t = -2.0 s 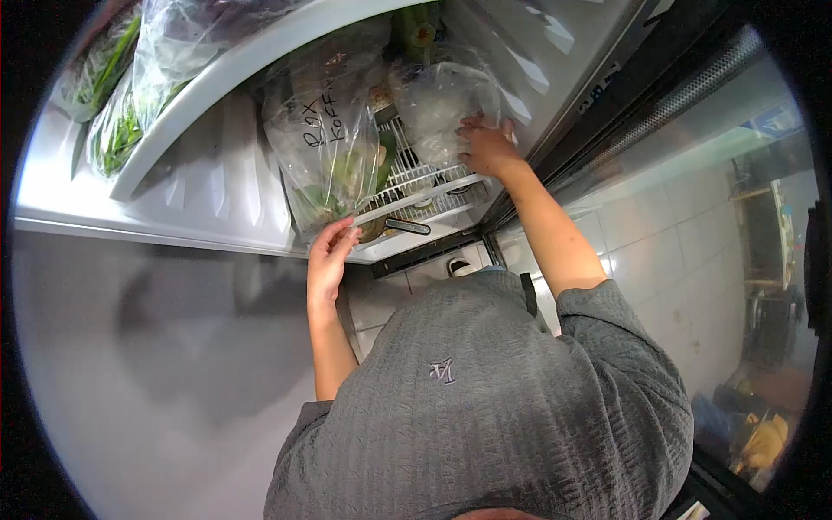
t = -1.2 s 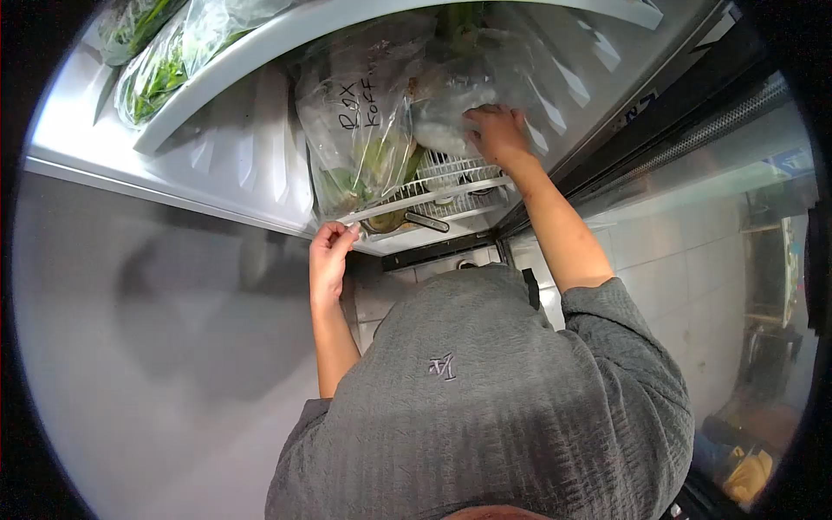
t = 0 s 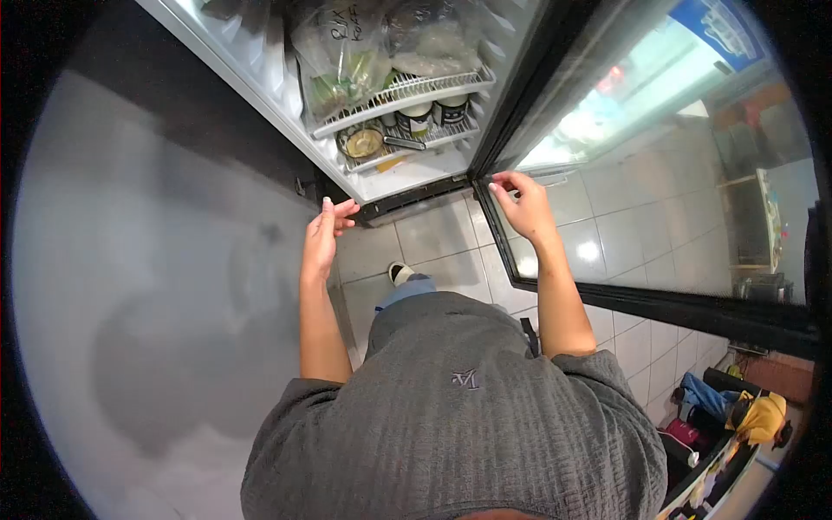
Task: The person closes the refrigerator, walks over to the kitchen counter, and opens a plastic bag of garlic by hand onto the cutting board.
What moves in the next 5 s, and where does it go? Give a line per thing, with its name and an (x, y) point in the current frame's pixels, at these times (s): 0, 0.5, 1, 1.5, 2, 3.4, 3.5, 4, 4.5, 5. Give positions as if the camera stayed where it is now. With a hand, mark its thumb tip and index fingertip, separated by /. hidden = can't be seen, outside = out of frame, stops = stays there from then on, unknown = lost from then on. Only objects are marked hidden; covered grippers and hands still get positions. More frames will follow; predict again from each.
glass refrigerator door with black frame: (637, 182) (651, 208) (639, 194) (626, 195) (451, 111) hidden hidden hidden hidden hidden
left hand: (340, 202)/(352, 204) (434, 309)/(431, 308) (401, 340)/(396, 339) (309, 340)/(314, 335) (270, 350)/(273, 345) (463, 491)/(464, 489) (508, 497)/(507, 496) (598, 499)/(597, 495) outside (631, 509)/(628, 509)
right hand: (495, 187)/(497, 178) (592, 297)/(589, 304) (594, 310)/(627, 299) (521, 338)/(553, 324) (412, 330)/(431, 306) (387, 400)/(369, 393) (421, 441)/(403, 434) (503, 500)/(489, 497) outside outside

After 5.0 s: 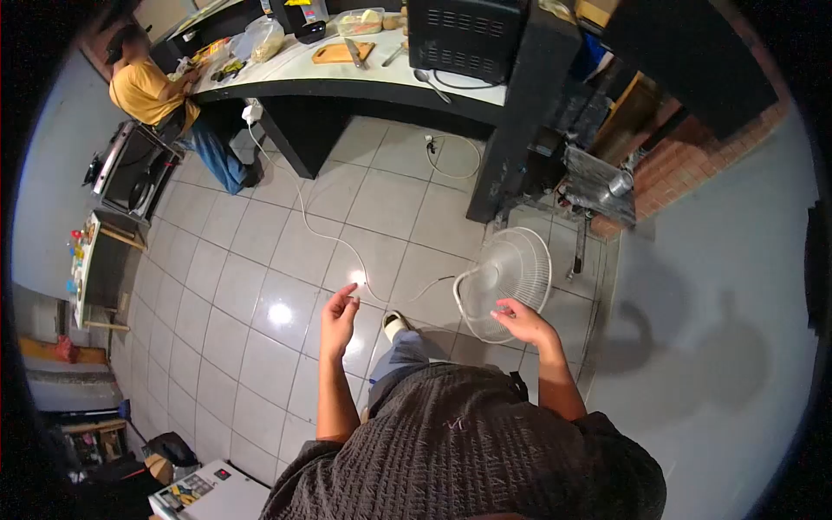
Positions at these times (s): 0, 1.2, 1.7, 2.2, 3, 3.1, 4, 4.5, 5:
steel kitchen knife: (354, 52) (354, 52) (350, 46) (359, 48) (372, 51) stops
left hand: (354, 297)/(359, 293) (276, 77)/(281, 83) (298, 36)/(297, 40) (302, 35)/(297, 36) (335, 45)/(335, 42) (335, 46)/(335, 42) (343, 41)/(342, 41) stops
right hand: (492, 312)/(498, 301) (358, 51)/(367, 51) (348, 54)/(364, 52) (351, 51)/(361, 56) (366, 55)/(372, 60) stops

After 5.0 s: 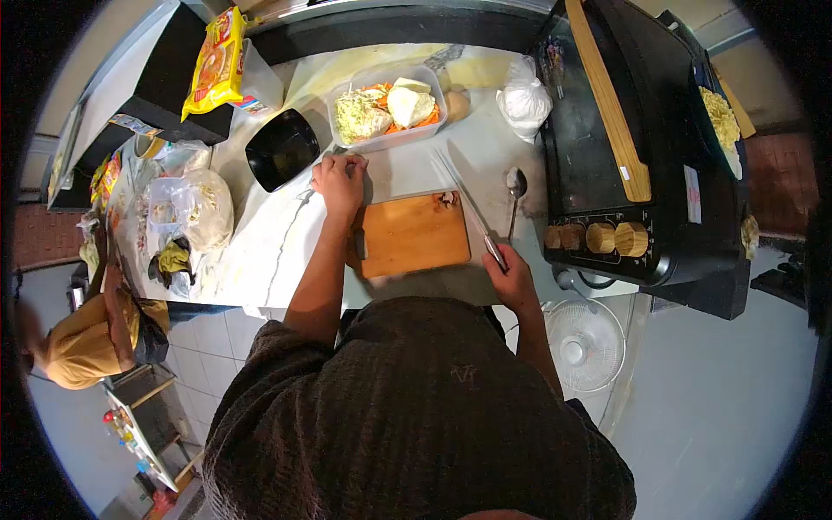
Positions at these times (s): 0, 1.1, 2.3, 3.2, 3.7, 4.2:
steel kitchen knife: (473, 213) (479, 215) (471, 227) (475, 224) (466, 229) (445, 227)
left hand: (362, 165)/(355, 162) (382, 159)/(376, 158) (378, 181)/(374, 179) (349, 108)/(346, 97) (346, 104)/(346, 101) (333, 136)/(324, 136)
right hand: (486, 257)/(493, 253) (491, 259)/(496, 254) (486, 269)/(490, 261) (486, 267)/(492, 258) (480, 275)/(486, 270) (467, 273)/(472, 262)

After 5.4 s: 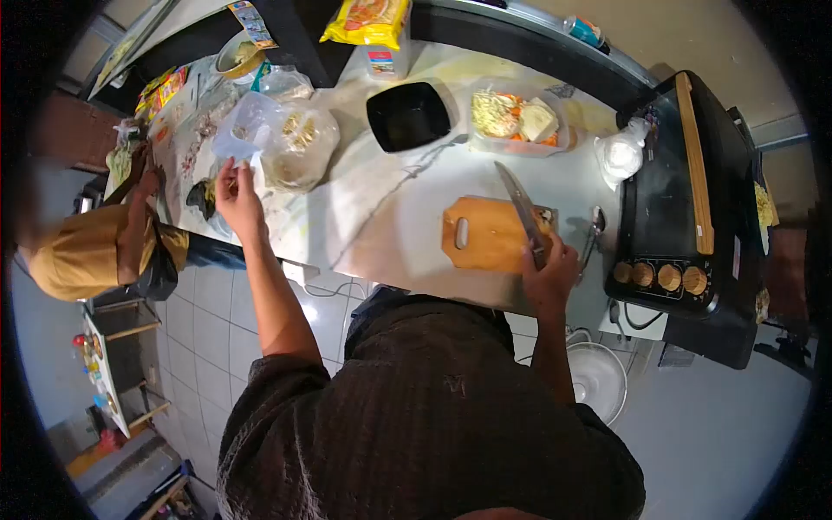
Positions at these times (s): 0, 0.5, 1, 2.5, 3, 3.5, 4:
clear plastic bag of garlic: (204, 127) (214, 125) (182, 111) (509, 235) (503, 225) (507, 230) (508, 233)
left hand: (243, 163)/(235, 156) (202, 132)/(207, 140) (167, 112)/(168, 115) (489, 222)/(488, 209) (492, 214)/(495, 205) (499, 217)/(503, 212) (508, 224)/(510, 216)
right hand: (526, 253)/(554, 236) (473, 252)/(505, 241) (478, 261)/(506, 254) (509, 229)/(502, 217) (506, 209)/(502, 214) (512, 219)/(537, 209) (518, 221)/(517, 214)

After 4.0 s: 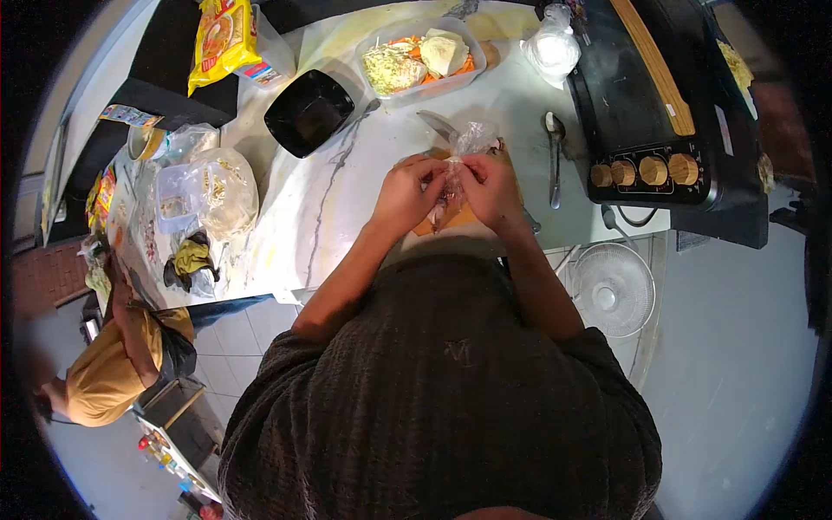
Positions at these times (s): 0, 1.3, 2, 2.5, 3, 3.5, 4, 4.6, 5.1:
clear plastic bag of garlic: (452, 185) (445, 209) (437, 205) (446, 200) (445, 206) (432, 198) (435, 205) (443, 193) (449, 190)
left hand: (446, 177)/(445, 167) (436, 200)/(432, 193) (396, 162)/(408, 162) (430, 193)/(426, 169) (431, 197)/(432, 179) (404, 174)/(408, 169) (402, 164)/(415, 149) (415, 161)/(419, 159) (425, 167)/(428, 151)
right hand: (458, 167)/(456, 159) (448, 174)/(452, 171) (444, 189)/(442, 180) (442, 179)/(439, 172) (439, 190)/(441, 164) (435, 197)/(437, 175) (446, 190)/(448, 182) (455, 175)/(452, 170) (457, 171)/(455, 155)

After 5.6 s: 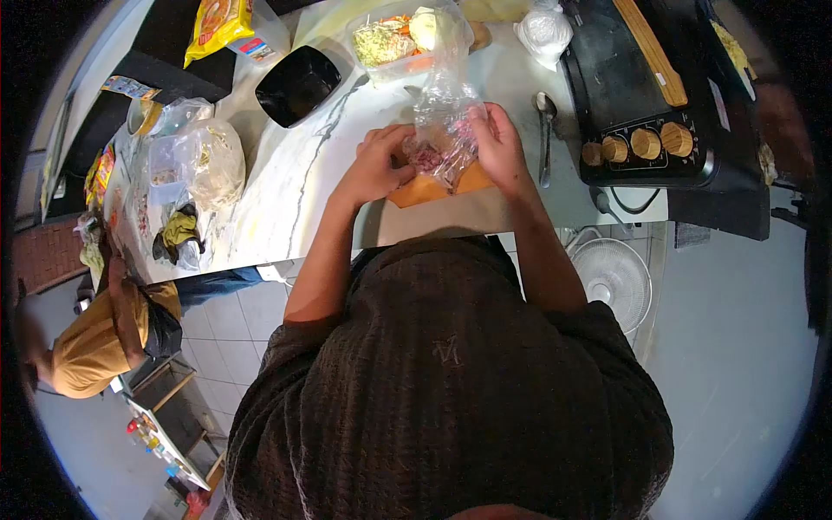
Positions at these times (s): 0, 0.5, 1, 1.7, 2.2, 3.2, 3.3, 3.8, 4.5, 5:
clear plastic bag of garlic: (441, 138) (436, 143) (454, 131) (444, 139) (450, 133) (452, 140) (452, 140) (439, 134) (431, 136) (421, 127)
left hand: (413, 168)/(414, 135) (419, 158)/(410, 140) (416, 155)/(411, 129) (396, 138)/(401, 145) (416, 150)/(415, 138) (422, 155)/(427, 147) (421, 157)/(426, 143) (420, 163)/(418, 160) (409, 156)/(409, 149) (398, 138)/(392, 125)
right hand: (470, 112)/(465, 105) (450, 136)/(452, 137) (474, 114)/(457, 122) (438, 142)/(446, 120) (441, 150)/(448, 118) (436, 159)/(430, 144) (441, 156)/(437, 141) (440, 163)/(439, 159) (433, 160)/(433, 150) (426, 148)/(437, 141)

